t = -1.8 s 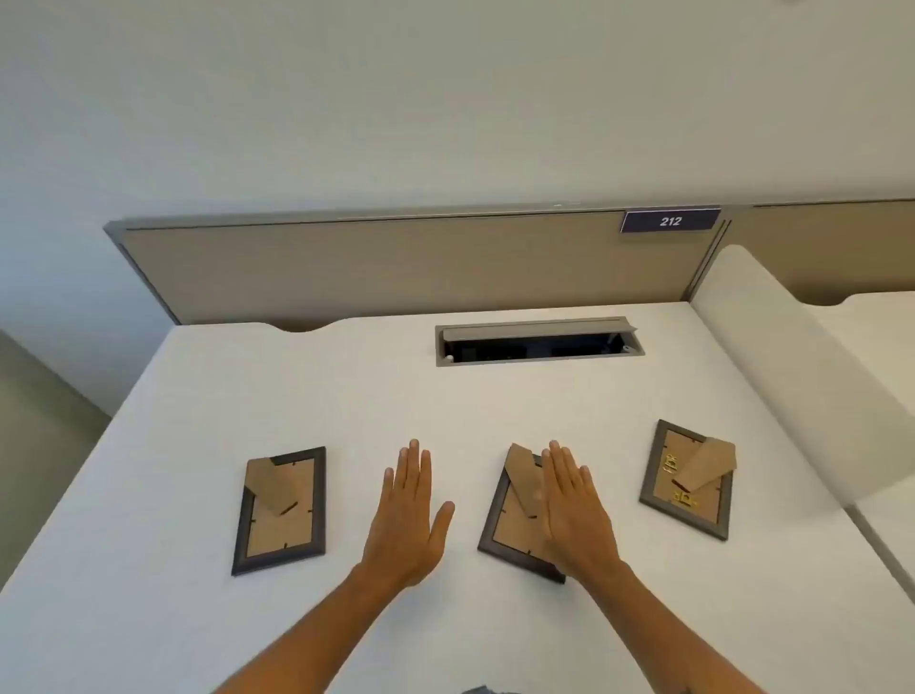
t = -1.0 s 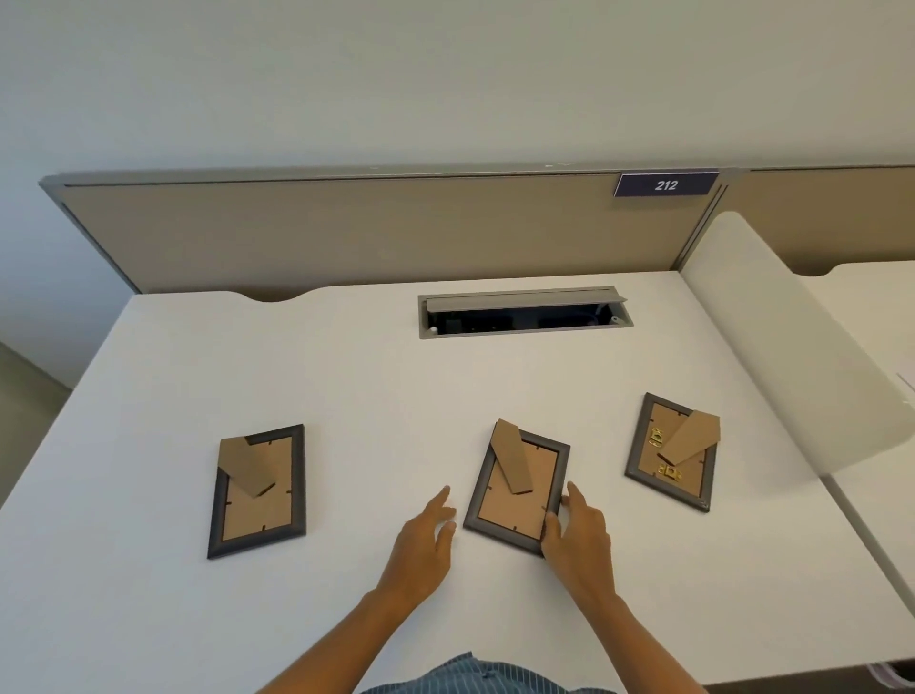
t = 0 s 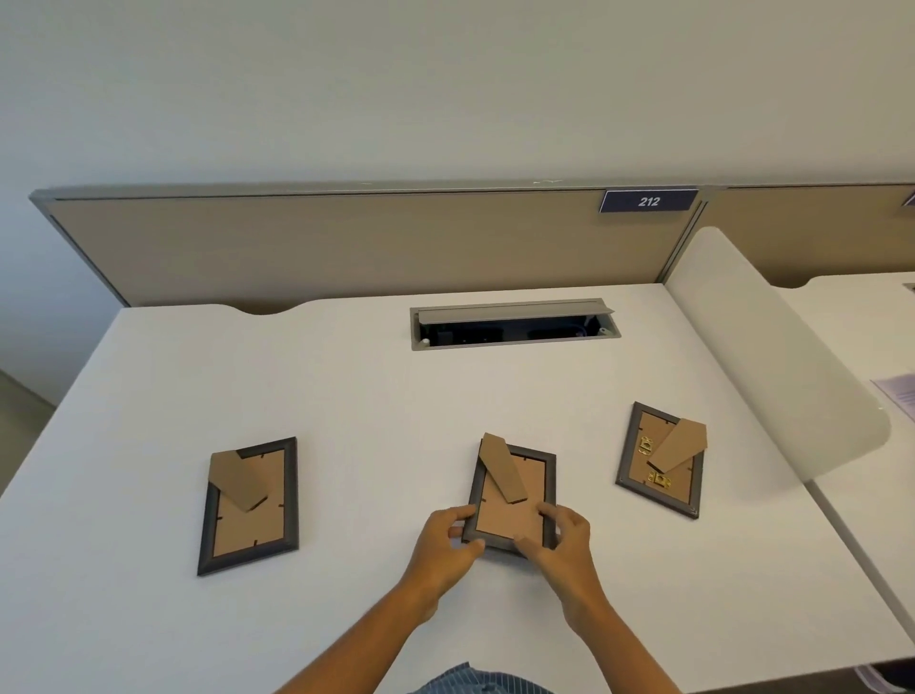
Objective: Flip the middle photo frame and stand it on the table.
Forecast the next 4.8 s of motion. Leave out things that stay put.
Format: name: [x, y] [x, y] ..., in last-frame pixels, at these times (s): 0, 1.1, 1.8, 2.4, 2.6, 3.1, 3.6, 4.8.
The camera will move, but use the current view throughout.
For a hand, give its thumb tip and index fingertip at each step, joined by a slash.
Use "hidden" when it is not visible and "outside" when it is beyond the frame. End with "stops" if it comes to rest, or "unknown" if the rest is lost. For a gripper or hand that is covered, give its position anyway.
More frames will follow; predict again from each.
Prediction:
black photo frame with birthday picture: [512, 498] [528, 500] [522, 488] [550, 477] [559, 475] [569, 461] stops
left hand: [482, 543]/[472, 508] [470, 448]/[481, 455] [479, 441]/[488, 444] [511, 438]/[520, 436] [521, 438]/[528, 434] [535, 425]/[542, 418] [537, 431]/[542, 423] [438, 546]/[394, 495]
right hand: [513, 539]/[536, 506] [568, 441]/[558, 449] [576, 444]/[546, 445] [605, 451]/[571, 452] [608, 455]/[579, 454] [611, 454]/[593, 450] [611, 459]/[592, 456] [523, 555]/[559, 508]

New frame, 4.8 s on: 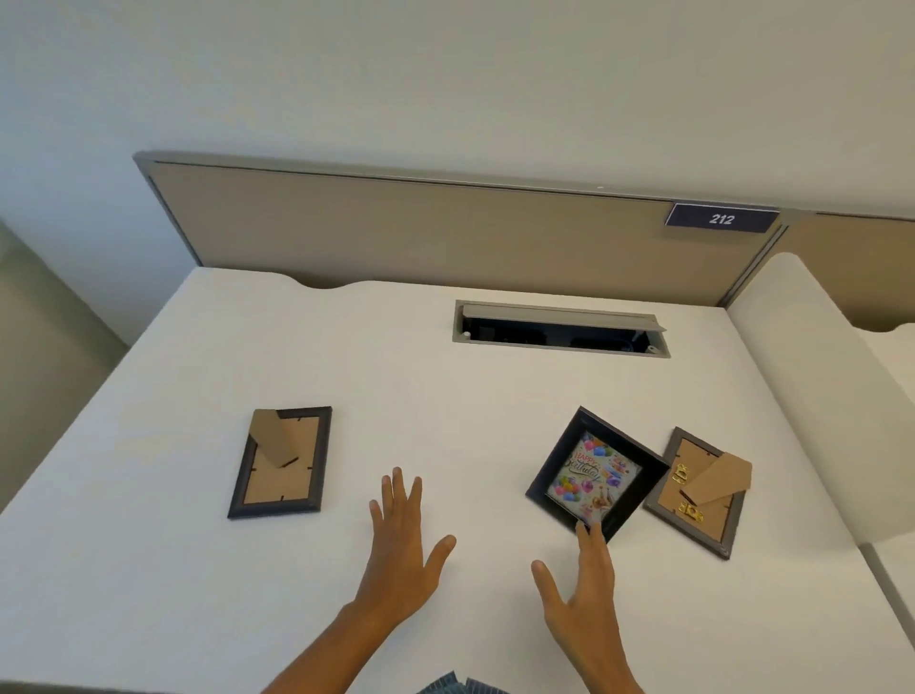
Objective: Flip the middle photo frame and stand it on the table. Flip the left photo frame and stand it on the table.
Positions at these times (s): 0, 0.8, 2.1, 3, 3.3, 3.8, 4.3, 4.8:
brown photo frame with donut picture: [282, 461] [282, 461] [285, 457] [285, 445] [318, 467] [386, 467] [434, 470] [468, 476]
left hand: [450, 534]/[415, 476] [299, 523]/[252, 479] [263, 500]/[238, 466] [240, 428]/[238, 420] [267, 412]/[275, 412] [335, 407]/[348, 416] [396, 412]/[407, 411] [440, 422]/[452, 411]
right hand: [534, 559]/[578, 520] [377, 505]/[405, 446] [280, 515]/[311, 465] [311, 421]/[317, 421] [345, 397]/[348, 419] [423, 414]/[394, 439] [473, 436]/[446, 446] [525, 448]/[486, 455]

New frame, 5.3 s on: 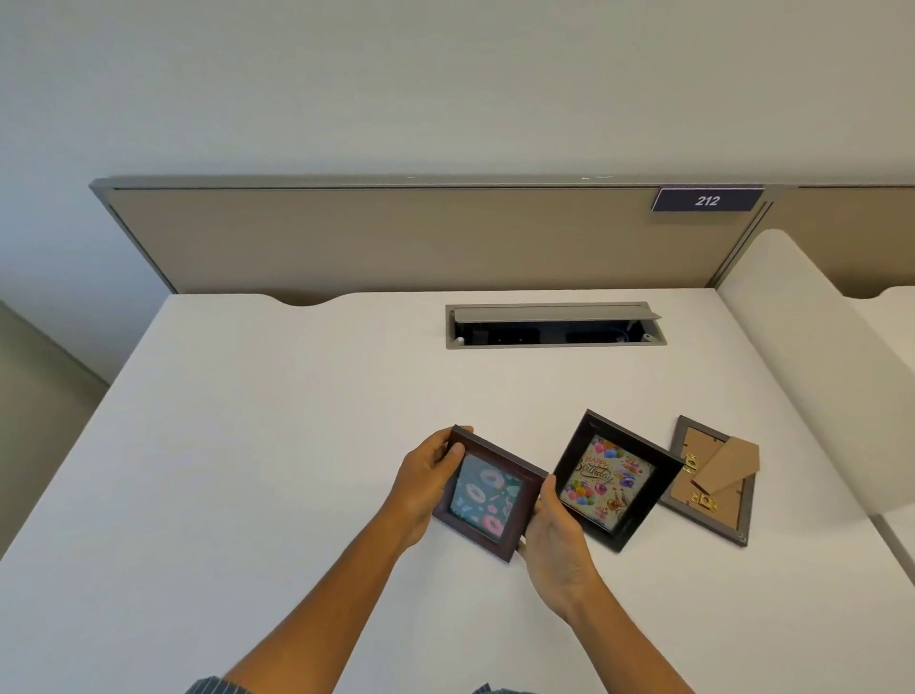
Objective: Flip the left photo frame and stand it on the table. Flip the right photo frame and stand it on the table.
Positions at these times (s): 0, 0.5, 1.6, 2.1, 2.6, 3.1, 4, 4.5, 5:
black photo frame with flower vase picture: [709, 479] [709, 479] [709, 479] [709, 479] [709, 479] [709, 479] [709, 478] [742, 488] [810, 492]
left hand: [459, 445]/[467, 431] [460, 451]/[465, 446] [587, 469]/[565, 399] [711, 488]/[693, 415] [803, 510]/[786, 438] [732, 505]/[687, 455] [701, 525]/[701, 479] [750, 527]/[750, 488] [811, 472]/[816, 465]
right hand: [545, 476]/[512, 474] [544, 482]/[515, 481] [640, 495]/[668, 445] [736, 493]/[764, 450] [780, 495]/[800, 459] [761, 518]/[760, 495] [783, 513]/[767, 495] [805, 519]/[802, 508] [872, 500]/[854, 504]

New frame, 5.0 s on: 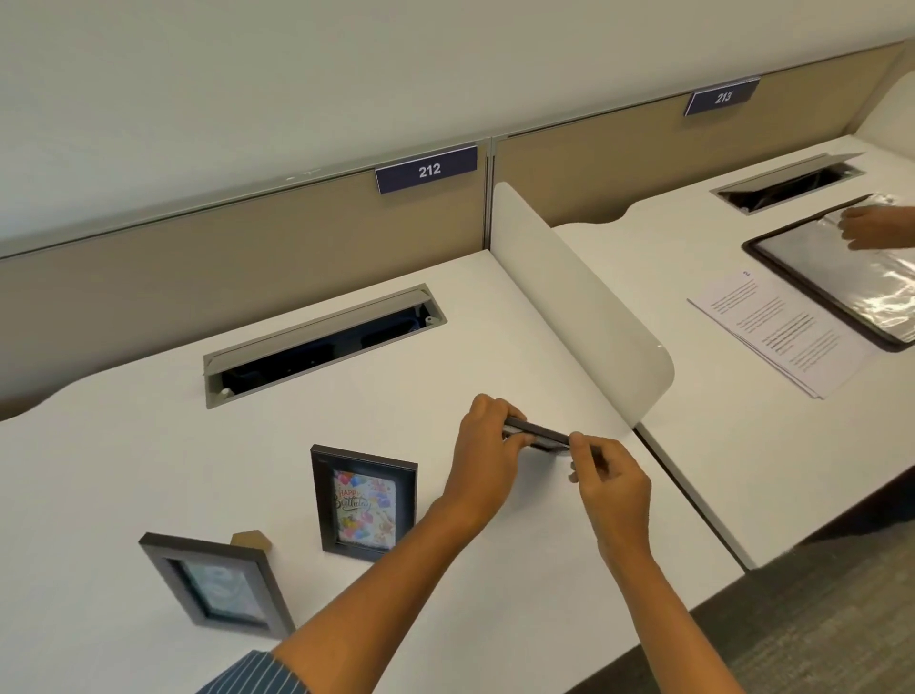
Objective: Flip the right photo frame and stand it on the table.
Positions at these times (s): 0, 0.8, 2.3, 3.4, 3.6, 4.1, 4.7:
black photo frame with flower vase picture: [550, 441] [536, 499] [508, 458] [500, 449] stops
left hand: [527, 430]/[526, 424] [516, 406]/[514, 398] [496, 397]/[499, 398] [488, 391]/[490, 390] [489, 392]/[491, 388] [492, 395]/[448, 347] [374, 407]/[325, 349]
right hand: [580, 437]/[572, 445] [589, 405]/[570, 441] [545, 402]/[529, 428] [534, 397]/[517, 427] [533, 397]/[514, 427] [550, 403]/[559, 408] [426, 422]/[473, 356]

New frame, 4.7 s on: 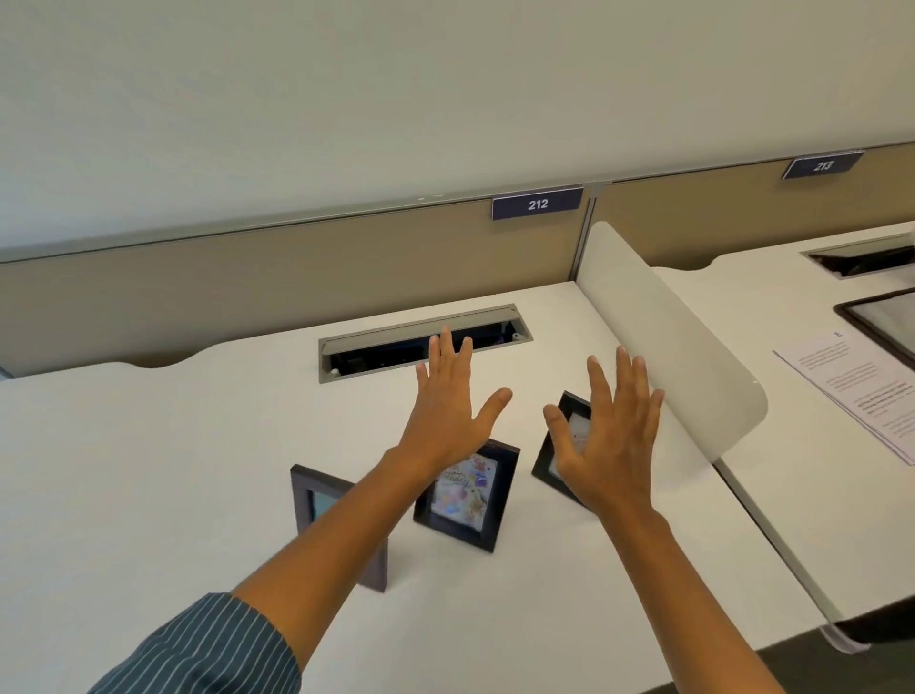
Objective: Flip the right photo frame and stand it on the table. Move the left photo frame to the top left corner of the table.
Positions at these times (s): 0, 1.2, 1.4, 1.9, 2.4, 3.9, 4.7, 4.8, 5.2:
brown photo frame with donut picture: [339, 525] [341, 528] [339, 530] [334, 534] [285, 522] outside outside stops
left hand: [502, 387]/[463, 335] [292, 466]/[320, 491] [289, 466]/[321, 493] [277, 474]/[313, 495] [211, 473]/[251, 486] outside outside outside outside
right hand: [548, 406]/[592, 357] [381, 476]/[358, 508] [376, 474]/[359, 511] [374, 484]/[351, 503] [314, 459]/[287, 488] outside outside outside outside/[44, 349]

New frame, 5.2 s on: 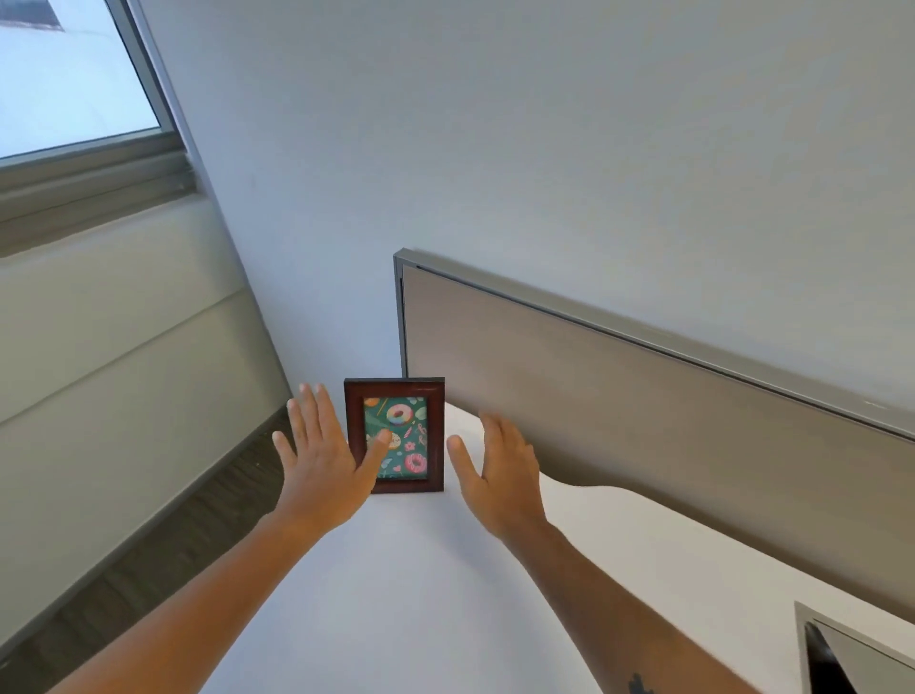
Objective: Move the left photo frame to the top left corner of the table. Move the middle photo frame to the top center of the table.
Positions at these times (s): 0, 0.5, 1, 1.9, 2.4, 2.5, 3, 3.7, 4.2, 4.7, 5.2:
black photo frame with birthday picture: outside outside outside outside outside outside outside outside outside outside [754, 611]
left hand: [385, 431]/[322, 388] [501, 630]/[429, 515] outside unknown
right hand: [460, 434]/[482, 417] [567, 660]/[618, 559] outside unknown

